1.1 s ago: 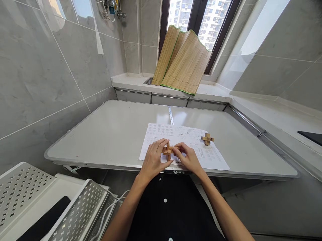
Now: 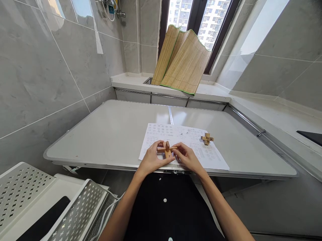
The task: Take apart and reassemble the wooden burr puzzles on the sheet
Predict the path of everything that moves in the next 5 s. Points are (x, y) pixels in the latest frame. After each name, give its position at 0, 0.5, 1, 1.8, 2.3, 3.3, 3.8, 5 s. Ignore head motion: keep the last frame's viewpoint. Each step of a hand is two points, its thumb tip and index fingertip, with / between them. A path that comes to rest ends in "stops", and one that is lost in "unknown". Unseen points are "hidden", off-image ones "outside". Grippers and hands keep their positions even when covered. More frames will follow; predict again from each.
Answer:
notched wooden puzzle piece: (168, 145) (168, 146) (170, 146) (169, 146) (164, 147) (161, 150) (161, 150) (160, 143)
C-shaped wooden puzzle piece: (165, 149) (166, 150) (166, 148) (171, 146) (173, 142) (171, 144) stops
slotted wooden puzzle piece: (168, 154) (168, 154) (169, 155) (169, 154) (170, 154) (171, 151) (172, 152) (177, 146)
left hand: (174, 158)/(166, 143) (174, 160)/(166, 144) (176, 163)/(168, 145) (175, 162)/(172, 147) (168, 151)/(168, 149) (168, 149)/(167, 153) (168, 149)/(167, 152) (158, 145)/(159, 141)
right hand: (173, 150)/(172, 150) (172, 151)/(171, 151) (172, 149)/(171, 149) (175, 146)/(175, 147) (178, 144)/(179, 145) (166, 162)/(170, 137) (168, 161)/(170, 140) (170, 154)/(177, 137)

